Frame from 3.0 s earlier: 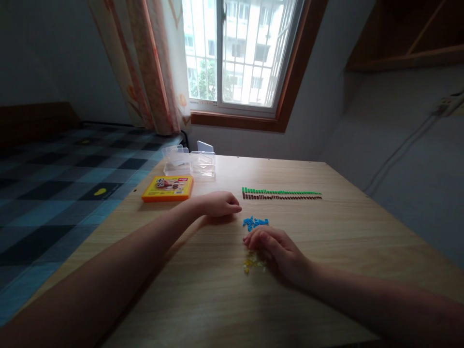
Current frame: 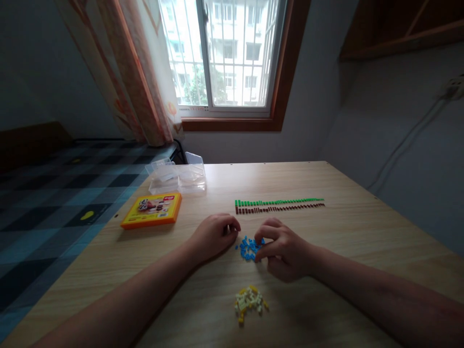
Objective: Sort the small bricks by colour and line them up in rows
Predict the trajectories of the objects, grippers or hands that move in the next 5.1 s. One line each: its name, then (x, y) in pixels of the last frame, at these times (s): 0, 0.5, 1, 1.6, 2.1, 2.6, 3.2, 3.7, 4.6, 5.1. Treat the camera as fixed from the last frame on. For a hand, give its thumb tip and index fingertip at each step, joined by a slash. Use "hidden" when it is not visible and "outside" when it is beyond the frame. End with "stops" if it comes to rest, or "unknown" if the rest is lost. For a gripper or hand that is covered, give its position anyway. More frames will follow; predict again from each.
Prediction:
small blue brick: (257, 260) (267, 269) (269, 234) (254, 230) (246, 229) (246, 229) (237, 224) stops
small blue brick: hidden hidden hidden hidden hidden (250, 241) (243, 221) stops
left hand: (233, 234)/(238, 235) (232, 237)/(239, 238) (232, 234)/(239, 236) (235, 231)/(239, 233) (235, 235)/(238, 238) (235, 227)/(233, 231) (229, 230)/(241, 225) (231, 228)/(238, 225) (224, 224)/(236, 223) (226, 225)/(239, 223)
right hand: (271, 258)/(258, 266) (274, 267)/(281, 277) (272, 230)/(272, 241) (270, 232)/(253, 231) (264, 244)/(246, 237) (260, 244)/(249, 241) (255, 235)/(244, 223) (255, 234)/(244, 222) (256, 231)/(245, 221) (251, 231)/(241, 218)

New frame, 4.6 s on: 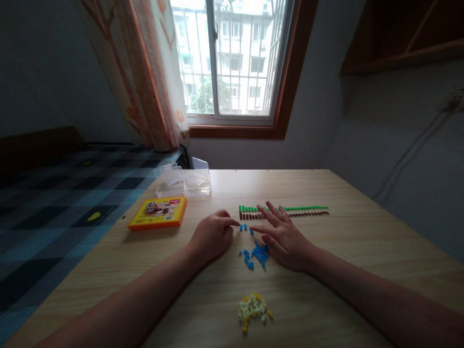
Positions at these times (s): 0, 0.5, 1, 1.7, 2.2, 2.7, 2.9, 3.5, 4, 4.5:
small blue brick: (252, 232) (252, 232) (252, 232) (252, 232) (252, 232) (252, 232) (252, 232) (251, 231) (248, 224) (248, 223)
right hand: (260, 237)/(249, 226) (256, 237)/(246, 223) (255, 230)/(244, 223) (255, 228)/(245, 222) (255, 227)/(245, 223) (255, 227)/(245, 223) (255, 228)/(246, 223) (261, 231)/(253, 233) (258, 226)/(250, 224) (258, 225)/(249, 224)

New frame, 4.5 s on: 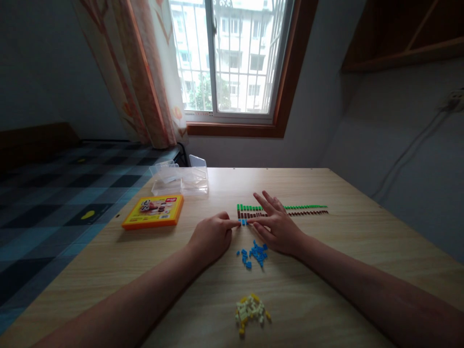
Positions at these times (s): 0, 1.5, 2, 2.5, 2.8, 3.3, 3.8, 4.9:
small blue brick: hidden hidden (262, 244) (264, 242) (259, 234) stops
left hand: (228, 229)/(241, 225) (238, 243)/(242, 241) (238, 246)/(236, 242) (241, 248)/(234, 243) (239, 244)/(233, 243) (237, 241)/(232, 240) stops
right hand: (256, 224)/(247, 223) (261, 239)/(278, 237) (267, 247)/(262, 243) (266, 245)/(264, 243) (260, 236)/(259, 237) (260, 238)/(258, 236) (262, 247)/(269, 241) (276, 246)/(270, 243)

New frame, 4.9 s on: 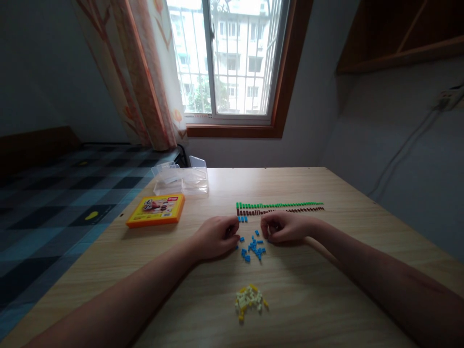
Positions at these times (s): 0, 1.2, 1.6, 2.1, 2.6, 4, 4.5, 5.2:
small blue brick: (242, 239) (242, 239) (242, 239) (242, 239) (243, 239) (247, 231) stops
small blue brick: hidden (262, 238) (264, 237) (265, 236) (266, 235) (260, 228) stops
small blue brick: (248, 259) (248, 259) (247, 258) (271, 266) hidden hidden hidden hidden
left hand: (235, 238)/(229, 237) (240, 248)/(232, 241) (246, 251)/(233, 242) (244, 246)/(232, 242) (238, 237)/(244, 242) (247, 243)/(256, 240) (245, 238)/(254, 237) (236, 239)/(249, 234)
right hand: (273, 241)/(267, 239) (262, 238)/(262, 242) (266, 262)/(251, 261) (279, 265)/(275, 269) (270, 234)/(267, 237) (267, 245)/(265, 245) (266, 245)/(260, 246) (267, 224)/(263, 231)

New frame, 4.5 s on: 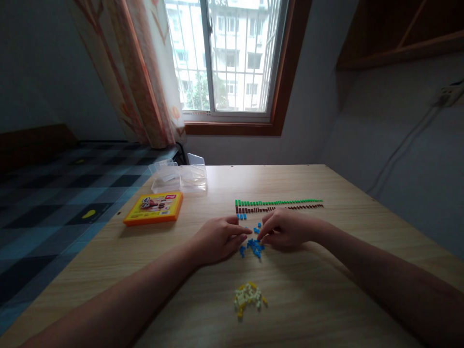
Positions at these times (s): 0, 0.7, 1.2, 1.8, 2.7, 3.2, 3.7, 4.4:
small blue brick: (260, 225) (259, 225) (254, 220) (250, 218) stops
left hand: (244, 235)/(253, 234) (235, 236)/(249, 232) (234, 232)/(242, 234) (232, 226)/(243, 219) (228, 221)/(238, 218) (228, 221)/(238, 219) (228, 221)/(239, 219) (226, 217)/(235, 216)
right hand: (265, 242)/(260, 243) (266, 221)/(262, 228) (266, 221)/(255, 223) (259, 222)/(246, 217) (257, 222)/(244, 217) (257, 222)/(245, 218) (258, 223)/(244, 218) (261, 222)/(248, 220)

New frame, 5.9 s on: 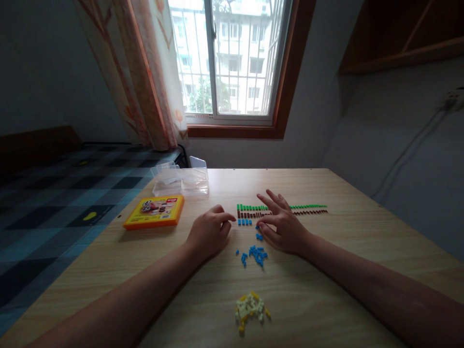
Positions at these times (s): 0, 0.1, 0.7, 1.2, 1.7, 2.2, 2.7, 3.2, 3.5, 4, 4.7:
small blue brick: (258, 237) (258, 237) (258, 237) (258, 237) (258, 237) (258, 237) (258, 237) (258, 237) (259, 236) (258, 223) (258, 222)
right hand: (262, 226)/(258, 228) (261, 227)/(259, 228) (262, 225)/(258, 227) (260, 224)/(255, 225) (260, 224)/(255, 225) (259, 225)/(254, 225) (260, 225)/(254, 225) (261, 223)/(254, 223) (264, 233)/(259, 238) (263, 223)/(259, 225) (263, 223)/(260, 225)

